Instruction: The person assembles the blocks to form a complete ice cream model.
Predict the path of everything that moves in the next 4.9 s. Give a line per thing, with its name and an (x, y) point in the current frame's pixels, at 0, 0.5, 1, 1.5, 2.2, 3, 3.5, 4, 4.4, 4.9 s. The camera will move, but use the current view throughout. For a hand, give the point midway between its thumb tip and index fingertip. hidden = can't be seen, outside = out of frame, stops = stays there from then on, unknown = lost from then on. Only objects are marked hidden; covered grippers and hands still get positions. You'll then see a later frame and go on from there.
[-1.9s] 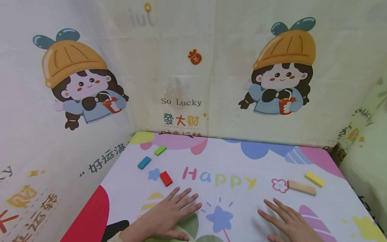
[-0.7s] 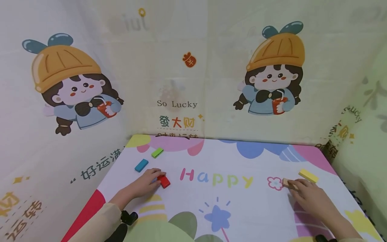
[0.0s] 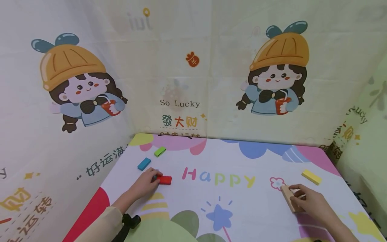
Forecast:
red block: (164, 180) (167, 183) (173, 182) (183, 180) (199, 180) (216, 183) (223, 185) (225, 187) stops
long plain wooden block: (289, 198) (281, 203) (269, 207) (257, 208) (239, 209) (228, 208) (226, 207) stops
left hand: (160, 181) (162, 184) (168, 183) (179, 181) (195, 181) (213, 182) (220, 185) (219, 182) (216, 184) (220, 189)
right hand: (292, 195) (285, 199) (272, 203) (260, 206) (241, 207) (228, 209) (226, 207) (232, 198) (239, 193) (237, 196)

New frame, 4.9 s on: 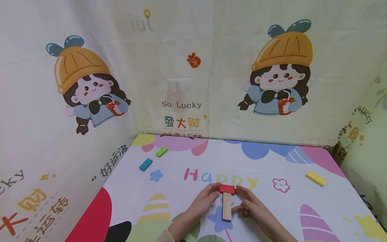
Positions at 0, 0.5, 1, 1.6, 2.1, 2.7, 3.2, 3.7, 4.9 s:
yellow block: (316, 179) (316, 179) (316, 179) (316, 179) (316, 178) (314, 178) (313, 177) (305, 178) (286, 175)
left hand: (222, 190) (226, 203) (229, 215) stops
right hand: (240, 197) (244, 202) (274, 200) (295, 188) (320, 181) (324, 184) (322, 184) (314, 184) (292, 181)

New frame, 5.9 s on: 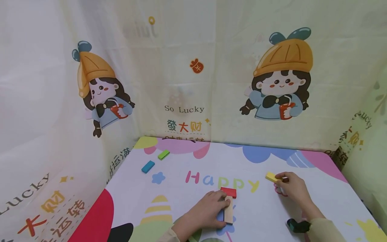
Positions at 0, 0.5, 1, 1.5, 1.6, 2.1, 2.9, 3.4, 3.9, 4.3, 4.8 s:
yellow block: (274, 178) (269, 177) (262, 177) (256, 177) (254, 177) (246, 177) (237, 178) (231, 178) stops
left hand: (230, 217) (230, 217) (231, 218) (233, 219) (233, 219) (233, 220) (234, 221) (235, 221) (237, 215) (226, 178) (223, 176)
right hand: (280, 182) (275, 182) (268, 181) (261, 182) (259, 182) (251, 181) (241, 181) (236, 181) (243, 177) stops

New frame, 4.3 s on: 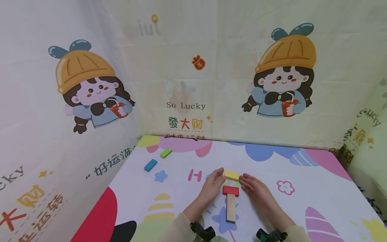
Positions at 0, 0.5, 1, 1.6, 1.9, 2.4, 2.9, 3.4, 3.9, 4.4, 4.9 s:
left hand: (226, 175) (223, 173) (222, 177) (221, 182) (222, 183) (221, 183) (217, 187) (201, 184) (183, 178) (161, 170) (148, 168)
right hand: (247, 177) (245, 177) (244, 180) (246, 185) (246, 186) (243, 186) (228, 202) (230, 209) stops

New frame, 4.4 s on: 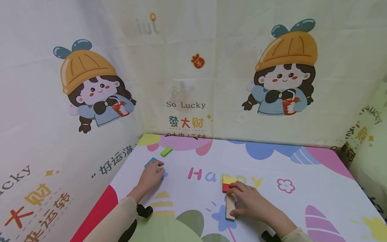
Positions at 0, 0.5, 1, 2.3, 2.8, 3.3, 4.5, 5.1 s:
blue block: (151, 162) (152, 163) (151, 163) (165, 163) (177, 163) (187, 164) (214, 167) (223, 171)
left hand: (162, 168) (149, 166) (147, 168) (160, 168) (173, 168) (184, 167) (210, 170) (219, 173)

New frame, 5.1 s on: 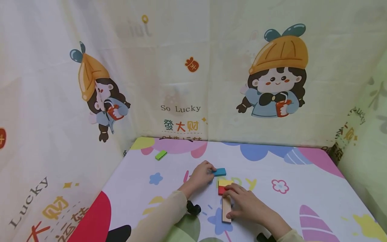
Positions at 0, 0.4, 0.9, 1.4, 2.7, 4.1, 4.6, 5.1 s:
blue block: (220, 173) (224, 174) stops
left hand: (216, 175) (220, 177) (218, 172) (216, 174) (219, 180) (167, 161) (160, 160) (161, 163)
right hand: (224, 210) (225, 210) (225, 206) (235, 180) (236, 184) (221, 205) stops

